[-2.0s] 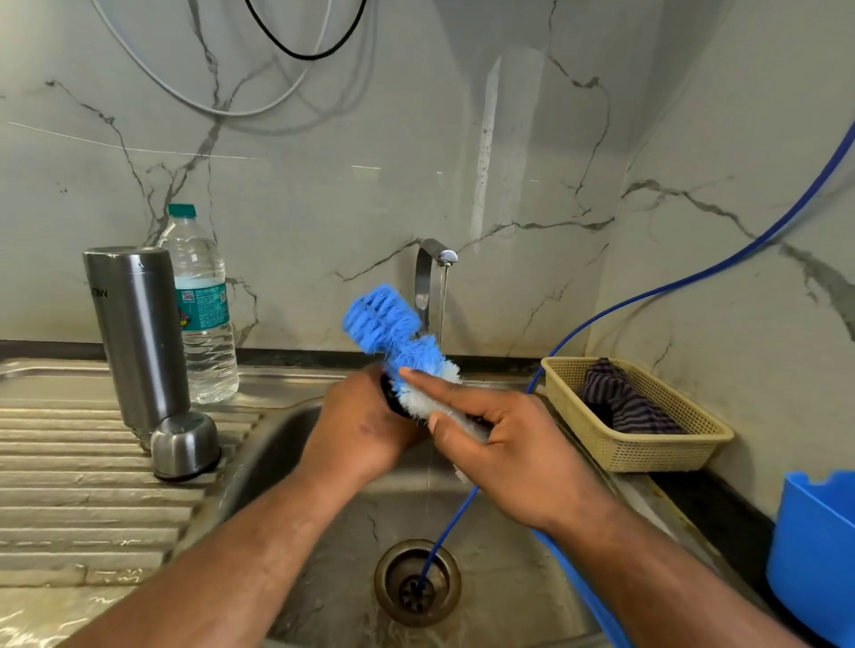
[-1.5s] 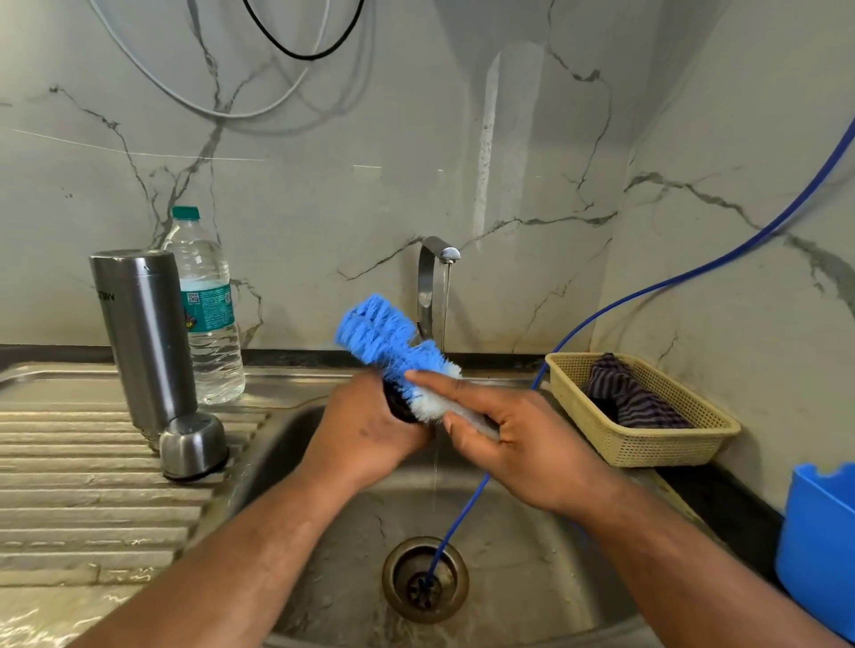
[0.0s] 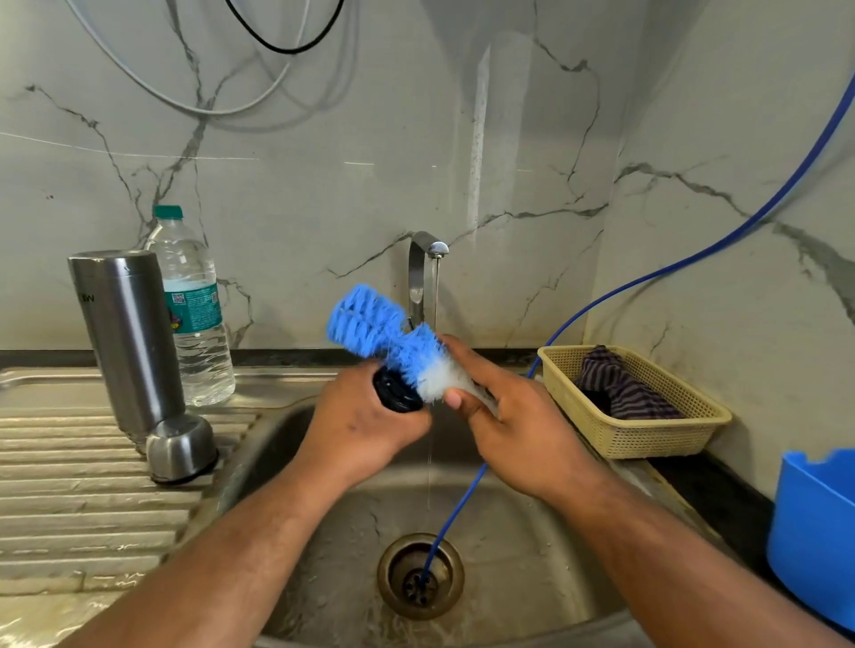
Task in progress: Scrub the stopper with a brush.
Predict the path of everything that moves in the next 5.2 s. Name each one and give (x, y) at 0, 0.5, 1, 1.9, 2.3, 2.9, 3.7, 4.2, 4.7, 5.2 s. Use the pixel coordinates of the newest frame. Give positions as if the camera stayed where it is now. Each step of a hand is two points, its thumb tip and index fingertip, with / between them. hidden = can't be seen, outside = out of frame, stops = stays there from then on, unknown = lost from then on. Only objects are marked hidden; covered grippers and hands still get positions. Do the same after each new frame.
black bottle stopper: (397, 390) (414, 420) (390, 401) (345, 365) (382, 362) (356, 357) (344, 364) (345, 369) (378, 401) (361, 372)
blue and white bottle brush: (432, 371) (409, 382) (423, 385) (440, 372) (449, 360) (439, 365) (432, 379) (433, 402) (428, 384) (411, 388)
left hand: (427, 414)/(416, 401) (442, 433)/(438, 406) (420, 424)/(413, 408) (326, 327)/(363, 346) (410, 371)/(381, 335) (386, 360)/(361, 337) (327, 352)/(345, 352) (322, 360)/(356, 360) (332, 329)/(418, 394) (317, 327)/(371, 371)
right hand: (449, 391)/(440, 326) (428, 405)/(414, 336) (438, 404)/(427, 338) (452, 396)/(446, 324) (450, 381)/(457, 307) (447, 382)/(449, 304) (435, 400)/(440, 327) (435, 406)/(439, 354) (426, 402)/(428, 346) (408, 401)/(414, 346)

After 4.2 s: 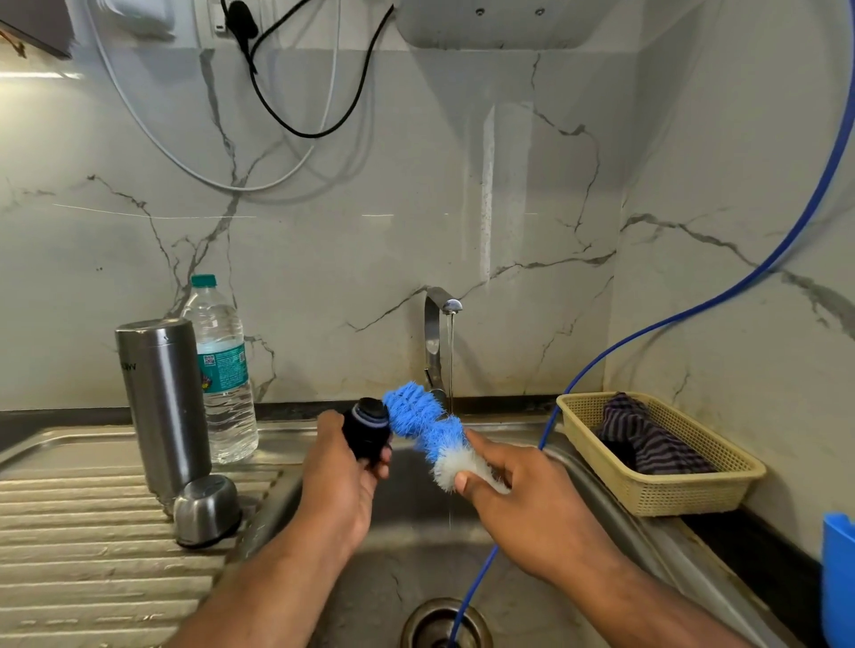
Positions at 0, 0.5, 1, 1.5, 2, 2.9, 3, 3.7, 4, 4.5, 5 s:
black bottle stopper: (367, 428) (401, 461) (383, 432) (396, 407) (398, 411) (383, 415) (369, 418) (397, 429) (435, 425) (431, 434) (413, 442)
blue and white bottle brush: (454, 461) (449, 444) (431, 449) (452, 436) (461, 424) (441, 449) (424, 452) (422, 462) (460, 458) (468, 457) (456, 455)
left hand: (346, 418)/(378, 418) (355, 391)/(440, 453) (341, 390)/(393, 430) (402, 407)/(407, 389) (412, 413)/(413, 400) (351, 374)/(406, 404) (338, 387)/(383, 418) (411, 454)/(369, 423) (436, 417)/(426, 399) (421, 415)/(420, 411) (428, 441)/(433, 433)
right hand: (457, 465)/(459, 411) (448, 462)/(447, 404) (430, 461)/(434, 405) (450, 446)/(452, 404) (452, 435)/(460, 389) (446, 458)/(438, 419) (428, 467)/(417, 425) (430, 469)/(415, 478) (454, 459)/(453, 491) (470, 460)/(459, 470) (459, 461)/(451, 441)

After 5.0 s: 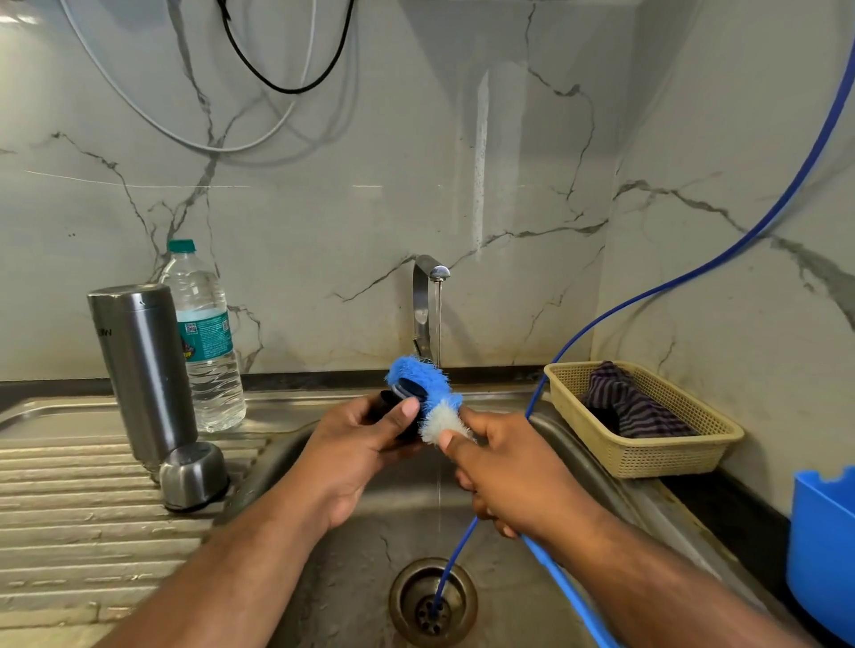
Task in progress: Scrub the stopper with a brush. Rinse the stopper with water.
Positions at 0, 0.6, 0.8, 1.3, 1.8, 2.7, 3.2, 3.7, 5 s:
black bottle stopper: (399, 408) (394, 403) (401, 402) (399, 428) (364, 386) (467, 477) (470, 482) (462, 469) (439, 414)
blue and white bottle brush: (441, 418) (437, 414) (442, 404) (427, 405) (426, 398) outside outside outside hidden
left hand: (414, 406)/(419, 399) (396, 386)/(415, 390) (410, 397)/(422, 390) (389, 367)/(423, 401) (324, 340)/(378, 350) (501, 484)/(487, 458) (500, 494)/(485, 464) (494, 478)/(477, 453) (447, 422)/(444, 391)
right hand: (445, 425)/(437, 406) (440, 428)/(428, 398) (448, 419)/(435, 410) (426, 425)/(428, 365) (442, 418)/(443, 349) outside outside/(808, 414) outside/(738, 338) (450, 397)/(426, 429)

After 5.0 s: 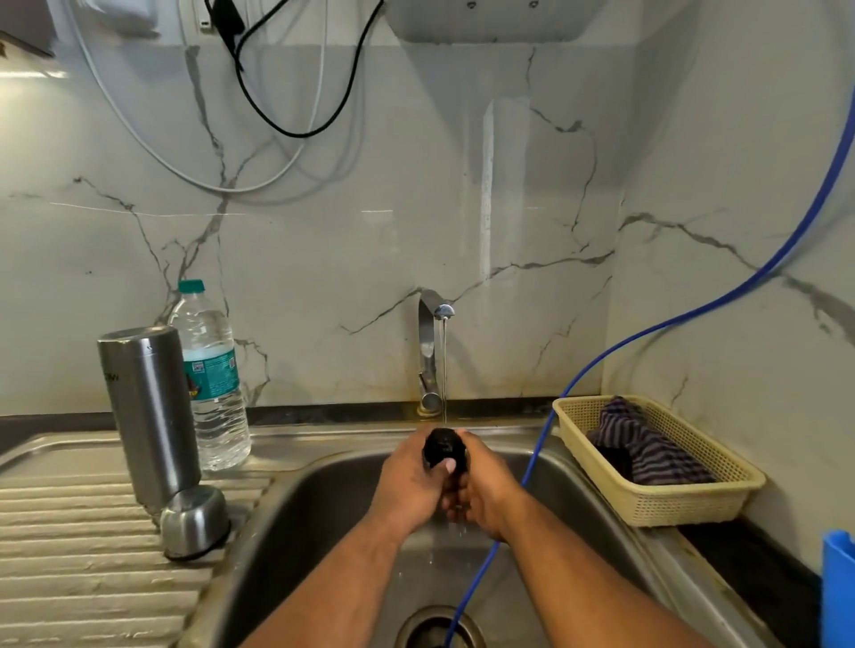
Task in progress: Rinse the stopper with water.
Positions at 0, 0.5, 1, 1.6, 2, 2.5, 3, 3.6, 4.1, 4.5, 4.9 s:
black bottle stopper: (445, 453) (431, 453) (425, 454) (428, 456) (433, 457) (437, 439) (442, 440) (441, 437) (436, 443) (430, 450) (439, 441)
left hand: (453, 463)/(450, 429) (439, 469)/(438, 431) (446, 473)/(430, 438) (446, 476)/(428, 435) (450, 478)/(443, 451) (451, 454)/(443, 431) (439, 464)/(441, 426) (447, 453)/(434, 411) (448, 445)/(443, 430) (424, 435)/(430, 447) (445, 452)/(422, 426)
right hand: (457, 434)/(432, 468) (440, 441)/(428, 449) (431, 441)/(431, 431) (423, 442)/(431, 433) (454, 428)/(442, 439) (456, 409)/(446, 418) (432, 452)/(444, 411) (457, 424)/(441, 434) (462, 431)/(432, 474) (441, 440)/(443, 453) (457, 430)/(453, 420)

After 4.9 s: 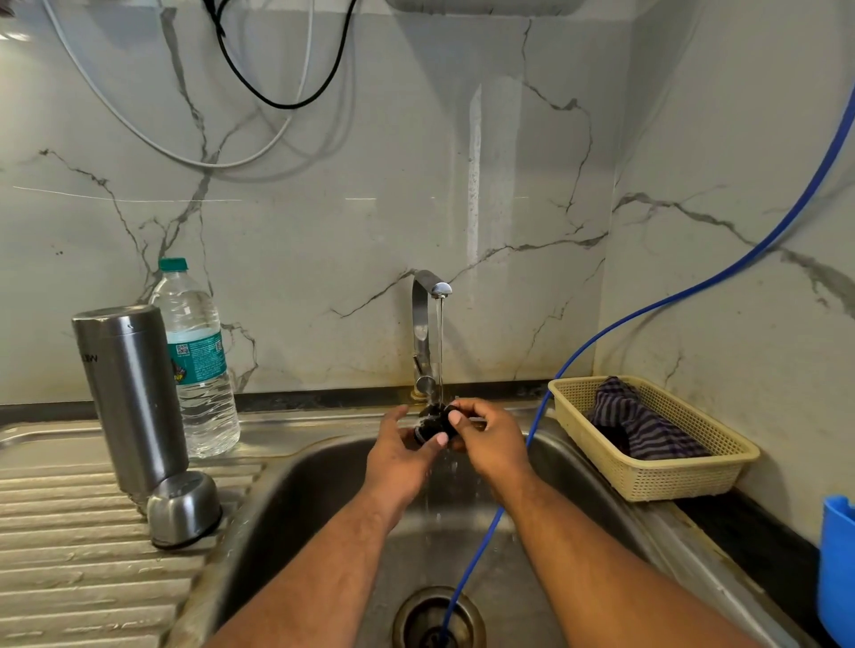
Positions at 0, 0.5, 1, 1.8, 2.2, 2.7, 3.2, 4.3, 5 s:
black bottle stopper: (436, 424) (429, 428) (433, 425) (442, 425) (441, 425) (448, 421) (448, 420) (454, 481) (438, 462)
left hand: (442, 434)/(418, 409) (439, 449)/(414, 422) (445, 440)/(441, 406) (445, 446)/(424, 411) (447, 444)/(425, 411) (443, 443)/(425, 413) (446, 433)/(429, 405) (458, 476)/(446, 454) (407, 411)/(416, 363)
right hand: (454, 412)/(450, 402) (418, 433)/(435, 396) (433, 423)/(445, 393) (445, 430)/(449, 397) (444, 428)/(448, 396) (428, 429)/(446, 392) (437, 411)/(445, 391) (435, 453)/(432, 464) (419, 477)/(428, 428)

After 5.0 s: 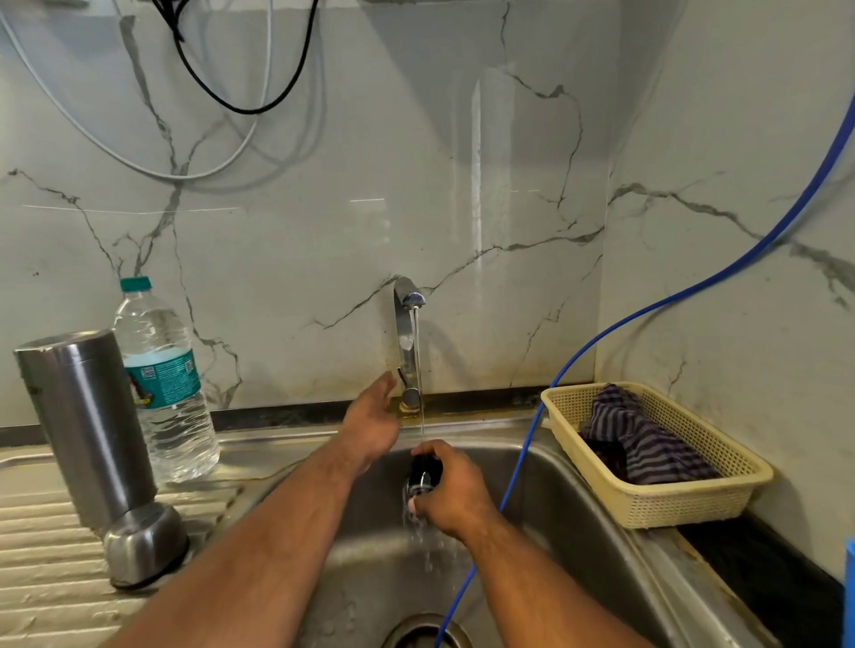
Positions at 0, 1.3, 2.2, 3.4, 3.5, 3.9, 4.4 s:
black bottle stopper: (423, 481) (377, 480) (401, 467) (440, 549) (422, 508) (413, 482) (424, 492)
left hand: (390, 427)/(400, 375) (325, 452)/(362, 474) (375, 484)/(397, 453) (355, 524)/(370, 490) (354, 518)/(369, 485) (349, 527)/(367, 487) (400, 512)/(405, 458)
right hand: (403, 498)/(413, 445) (384, 455)/(367, 452) (420, 450)/(404, 425) (429, 567)/(407, 510) (409, 529)/(399, 467) (407, 493)/(420, 470) (429, 447)/(423, 487)

